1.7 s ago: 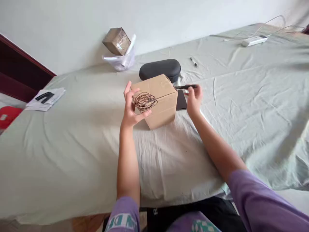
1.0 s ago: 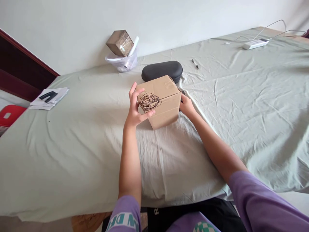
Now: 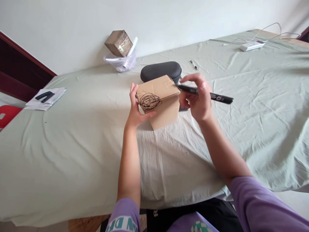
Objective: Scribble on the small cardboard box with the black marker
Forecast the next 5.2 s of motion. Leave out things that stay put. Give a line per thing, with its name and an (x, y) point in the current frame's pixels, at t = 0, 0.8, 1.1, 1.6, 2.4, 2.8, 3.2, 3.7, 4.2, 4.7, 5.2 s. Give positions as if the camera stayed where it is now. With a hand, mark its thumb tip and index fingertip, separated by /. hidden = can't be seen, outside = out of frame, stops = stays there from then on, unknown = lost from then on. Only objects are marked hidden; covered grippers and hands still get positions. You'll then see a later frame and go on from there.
cardboard box with black scribbles: (158, 101) (162, 104) (162, 105) (160, 104) (161, 105) (154, 103) (147, 101) (139, 101) stops
black marker: (205, 94) (168, 72) (168, 73) (169, 72) (167, 77) (168, 78) (216, 82) (174, 98) (181, 103) (198, 92) (188, 98)
black marker cap: hidden hidden hidden hidden hidden hidden (169, 98) (167, 104) (160, 99) (153, 94) (163, 105)
right hand: (195, 80)/(185, 86) (153, 84)/(162, 84) (152, 84)/(165, 83) (157, 87)/(169, 84) (152, 86)/(161, 87) (156, 91)/(164, 92) (193, 75)/(193, 79) (170, 106)/(164, 101) (164, 100)/(165, 95) (181, 88)/(178, 91) (171, 95)/(172, 101)

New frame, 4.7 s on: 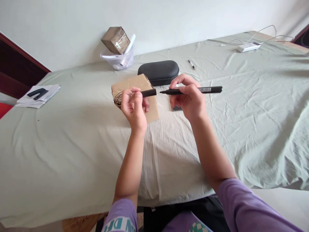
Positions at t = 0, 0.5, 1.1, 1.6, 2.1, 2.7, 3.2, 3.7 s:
black marker: (192, 91) (183, 96) (174, 109) (176, 110) (171, 87) (161, 112) stops
black marker cap: (149, 93) (158, 104) (154, 109) (158, 109) hidden hidden hidden hidden
black smartphone: (176, 106) (176, 106) (176, 106) (176, 106) (176, 106) (174, 99) (177, 88) (174, 80)
left hand: (139, 90)/(140, 94) (154, 93)/(151, 106) (146, 92)/(149, 103) (151, 93)/(155, 102) (116, 92)/(94, 77) (136, 111)/(112, 85) (138, 110)/(114, 85) (140, 109)/(117, 84)
right hand: (177, 86)/(173, 89) (166, 94)/(167, 100) (155, 105)/(144, 96) (160, 103)/(149, 94) (170, 95)/(169, 85) (171, 106)/(181, 95) (179, 83)/(178, 89) (187, 71)/(169, 72)

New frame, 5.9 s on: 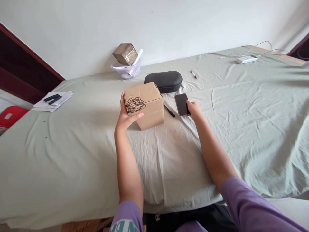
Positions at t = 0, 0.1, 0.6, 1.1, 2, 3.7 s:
cardboard box with black scribbles: (144, 105) (145, 105) (151, 102) (164, 101) (159, 98) hidden
left hand: (143, 116)/(123, 92) (143, 117)/(123, 92) (148, 119)/(128, 89) (147, 124)/(130, 84) (136, 105)/(126, 80) (154, 125)/(141, 86)

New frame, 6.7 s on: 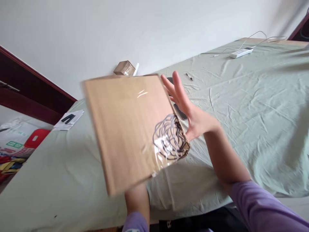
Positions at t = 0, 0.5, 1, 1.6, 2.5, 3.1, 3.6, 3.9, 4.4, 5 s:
cardboard box with black scribbles: (135, 129) (145, 160) (164, 106) (155, 114) (158, 111) (158, 110) (154, 111) (150, 116) (146, 114) (147, 114)
black marker: hidden hidden hidden hidden hidden hidden hidden hidden (169, 116) (168, 106)
right hand: (183, 156)/(172, 70) (196, 153)/(154, 95) (206, 143)/(186, 71) (189, 140)/(171, 81) (199, 138)/(174, 78) (201, 139)/(176, 80) unknown

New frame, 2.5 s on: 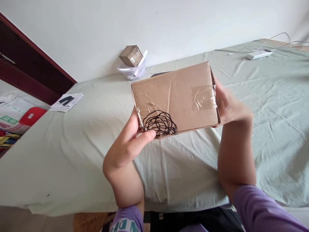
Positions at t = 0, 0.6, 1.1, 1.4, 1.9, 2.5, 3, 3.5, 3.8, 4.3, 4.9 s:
cardboard box with black scribbles: (175, 101) (175, 99) (164, 103) (157, 107) (152, 105) (153, 105) (154, 105) (165, 105) stops
black marker: hidden hidden hidden hidden (173, 111) (175, 101) (189, 90) (190, 111) (183, 116) (189, 110) (181, 116)
left hand: (155, 128)/(153, 101) (158, 125)/(153, 95) (150, 117)/(144, 91) (153, 127)/(134, 90) (151, 122)/(128, 91) (151, 123)/(129, 91) (152, 123)/(130, 91) (163, 127)/(144, 88) stops

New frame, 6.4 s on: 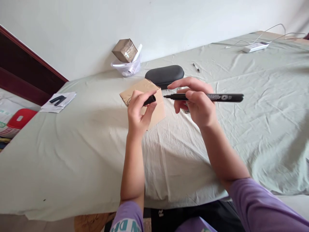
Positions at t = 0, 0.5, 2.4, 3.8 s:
cardboard box with black scribbles: (143, 102) (143, 102) (143, 102) (158, 100)
black marker: (204, 97) (191, 102) (172, 110) (172, 110)
black marker cap: (150, 100) (168, 110) (171, 104) hidden
black smartphone: (190, 104) (190, 104) (190, 91) (182, 85)
left hand: (157, 103)/(158, 94) (160, 103)/(163, 110) (135, 104)/(120, 90) (143, 114)/(148, 100)
right hand: (181, 88)/(170, 92) (171, 96)/(163, 97) (190, 87)/(188, 88) (190, 75)/(174, 89)

